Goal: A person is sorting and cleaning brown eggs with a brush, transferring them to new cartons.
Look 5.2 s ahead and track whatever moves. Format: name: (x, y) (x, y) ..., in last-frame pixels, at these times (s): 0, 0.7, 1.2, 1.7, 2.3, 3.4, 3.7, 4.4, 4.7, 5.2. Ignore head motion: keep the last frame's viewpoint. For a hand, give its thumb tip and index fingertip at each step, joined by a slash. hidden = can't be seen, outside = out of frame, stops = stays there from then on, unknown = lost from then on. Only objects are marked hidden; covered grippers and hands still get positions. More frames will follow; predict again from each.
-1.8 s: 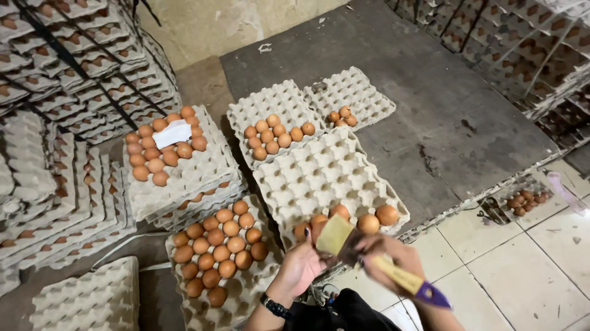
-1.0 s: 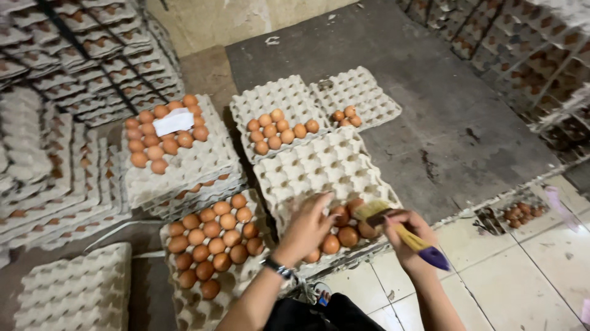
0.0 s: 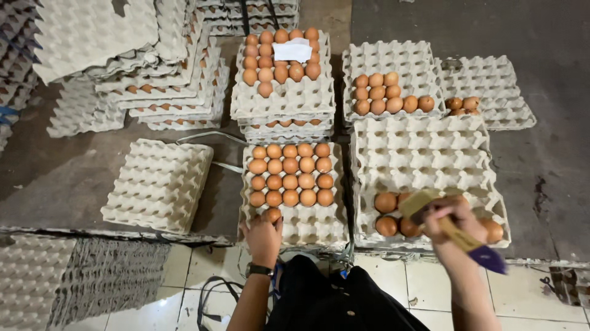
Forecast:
paintbrush with yellow and purple handle: (452, 230) (429, 239) (423, 245) (420, 256) (447, 251) (588, 308) (552, 279) (358, 217) (319, 217) (284, 225)
brown egg: (272, 215) (335, 217) (336, 218) (346, 220) (362, 212) (486, 206) stops
left hand: (281, 220)/(269, 218) (335, 232)/(330, 210) (329, 226)/(336, 218) (336, 218)/(362, 217) (359, 227)/(369, 197) (474, 204)/(495, 200) (418, 189)/(423, 188) (242, 236)/(248, 252) (244, 233)/(243, 225) (242, 215)/(248, 203)
right hand: (433, 209)/(435, 214) (393, 234)/(397, 216) (389, 252)/(390, 233) (387, 256)/(390, 247) (413, 238)/(418, 238) (576, 274)/(575, 283) (540, 249)/(538, 253) (347, 218)/(345, 211) (310, 219)/(305, 210) (278, 227)/(272, 220)

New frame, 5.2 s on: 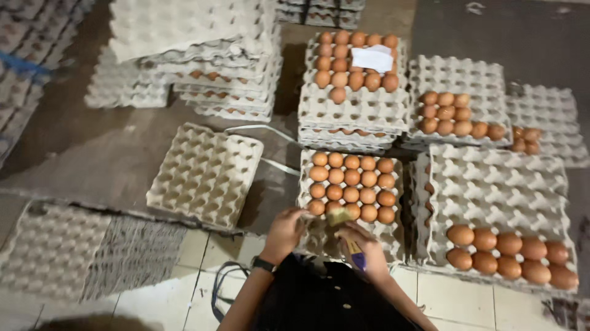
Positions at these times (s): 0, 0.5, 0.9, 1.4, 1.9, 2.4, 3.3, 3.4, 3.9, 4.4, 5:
paintbrush with yellow and purple handle: (350, 241) (372, 249) (360, 237) (390, 240) (470, 256) (582, 259) (493, 211) (519, 211) (539, 248) (547, 237) (552, 251)
brown egg: (316, 208) (318, 206) (312, 198) (335, 193) (383, 206) (462, 214) stops
brown egg: (333, 209) (333, 209) (333, 209) (333, 209) (333, 209) (333, 209) (328, 205) (331, 205) (433, 205) (441, 206) (437, 213)
left hand: (302, 222)/(308, 211) (310, 212)/(322, 204) (316, 206)/(322, 192) (331, 206)/(337, 185) (375, 198)/(387, 206) (465, 218)/(472, 212) (335, 210)/(321, 202) (333, 208)/(324, 197) (431, 222)/(423, 192) (433, 213)/(431, 197) (429, 208)/(448, 206)
right hand: (344, 242)/(338, 234) (365, 242)/(366, 232) (344, 232)/(346, 225) (376, 233)/(374, 225) (456, 243)/(459, 237) (571, 239)/(562, 242) (468, 206)/(494, 192) (486, 203)/(511, 192) (502, 230)/(516, 222) (513, 231)/(517, 216) (515, 245)/(519, 228)

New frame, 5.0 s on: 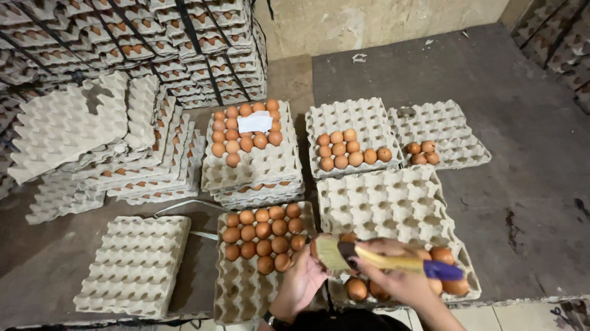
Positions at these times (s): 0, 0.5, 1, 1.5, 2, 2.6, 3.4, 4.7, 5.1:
paintbrush with yellow and purple handle: (385, 261) (400, 251) (452, 256) (401, 248) (388, 244) (393, 245) (463, 265) (483, 288) (472, 284)
brown egg: (318, 247) (328, 248) (370, 236) hidden hidden hidden (374, 237) stops
brown egg: (265, 265) (265, 265) (265, 265) (265, 265) (266, 263) (267, 260) (386, 250) (400, 238) (398, 236)
left hand: (307, 245)/(331, 237) (315, 245)/(333, 239) (354, 250)/(373, 237) (335, 256)/(332, 231) (281, 258)/(275, 243) (270, 271)/(269, 251) (389, 284)/(406, 273) (382, 254)/(405, 241) (379, 255)/(410, 243)
right hand: (356, 264)/(355, 246) (375, 252)/(373, 241) (422, 245)/(428, 232) (379, 245)/(382, 230) (371, 243)/(375, 229) (375, 244)/(380, 228) (434, 252)/(443, 240) (453, 272)/(464, 262) (443, 270)/(452, 258)

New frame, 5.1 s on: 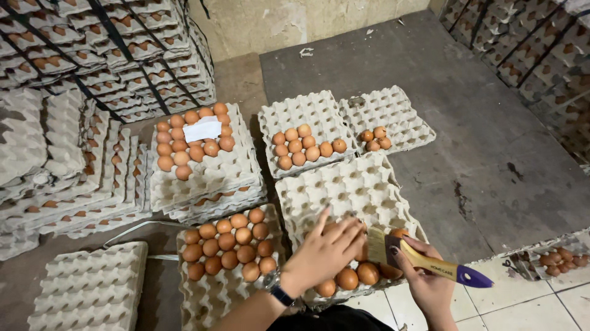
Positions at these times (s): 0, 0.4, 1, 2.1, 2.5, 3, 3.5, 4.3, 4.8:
paintbrush with yellow and purple handle: (426, 262) (420, 258) (419, 260) (415, 257) (373, 254) (302, 283) (273, 291) (272, 306) (271, 301)
left hand: (339, 250)/(365, 234) (355, 280)/(366, 268) (360, 309)/(371, 290) (277, 236)/(290, 220) (249, 231)/(242, 217) (207, 287)/(216, 272) outside outside outside
right hand: (400, 253)/(406, 240) (395, 251)/(399, 238) (391, 251)/(396, 239) (389, 250)/(396, 237) (350, 254)/(354, 239) (281, 287)/(282, 272) (266, 290)/(263, 273) (270, 302)/(262, 291) (270, 303)/(260, 288)

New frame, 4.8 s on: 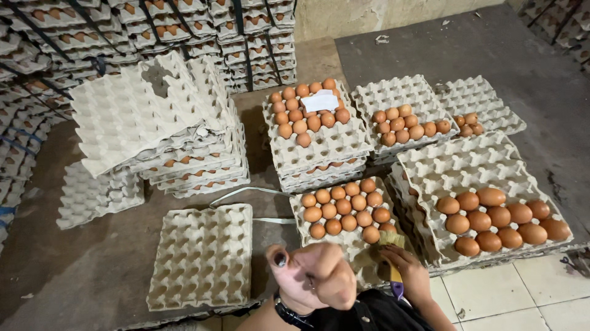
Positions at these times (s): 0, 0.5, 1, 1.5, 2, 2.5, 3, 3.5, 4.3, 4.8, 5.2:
paintbrush with yellow and purple handle: (394, 265) (394, 255) (376, 248) (376, 252) (374, 251) (375, 250) (374, 249) (375, 251) (386, 250) stops
left hand: (286, 258)/(310, 280) (302, 282)/(305, 249) (297, 251)/(315, 245) (359, 271)/(360, 255) (305, 243)/(322, 222) (302, 219)/(297, 195) (301, 229)/(307, 201) (335, 222)/(354, 207) (370, 205)/(380, 171) (368, 211)/(371, 177) (363, 216)/(371, 191)
right hand: (392, 266)/(381, 252) (392, 266)/(383, 245) (374, 249)/(364, 235) (372, 255)/(363, 240) (377, 255)/(362, 239) (376, 254)/(363, 239) (375, 251)/(363, 237) (373, 251)/(362, 239) (382, 250)/(369, 241) stops

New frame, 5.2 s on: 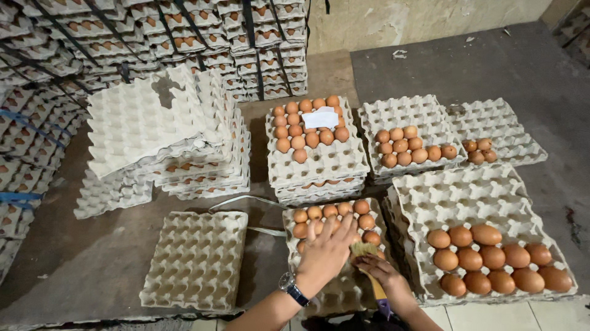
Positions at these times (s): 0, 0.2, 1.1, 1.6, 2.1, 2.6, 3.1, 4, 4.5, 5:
paintbrush with yellow and purple handle: (373, 278) (372, 279) (369, 292) (377, 284) (396, 254) (513, 252) outside (578, 243) (542, 233) (422, 272)
brown egg: (304, 248) (304, 248) (304, 248) (305, 247) (335, 253) (441, 244) (526, 225) (510, 234) stops
left hand: (344, 243)/(354, 219) (332, 248)/(341, 226) (302, 263)/(304, 244) (305, 253)/(304, 243) (343, 268)/(345, 243) (442, 258)/(439, 236) (515, 233)/(524, 223) (500, 246)/(500, 225) (430, 249)/(440, 235) (335, 255)/(333, 244)
right hand: (368, 276)/(357, 265) (366, 278)/(357, 265) (364, 289)/(357, 279) (368, 284)/(366, 274) (381, 254)/(391, 248) (497, 250)/(506, 245) outside (553, 241)/(564, 236) (525, 234)/(532, 229) (410, 262)/(397, 253)

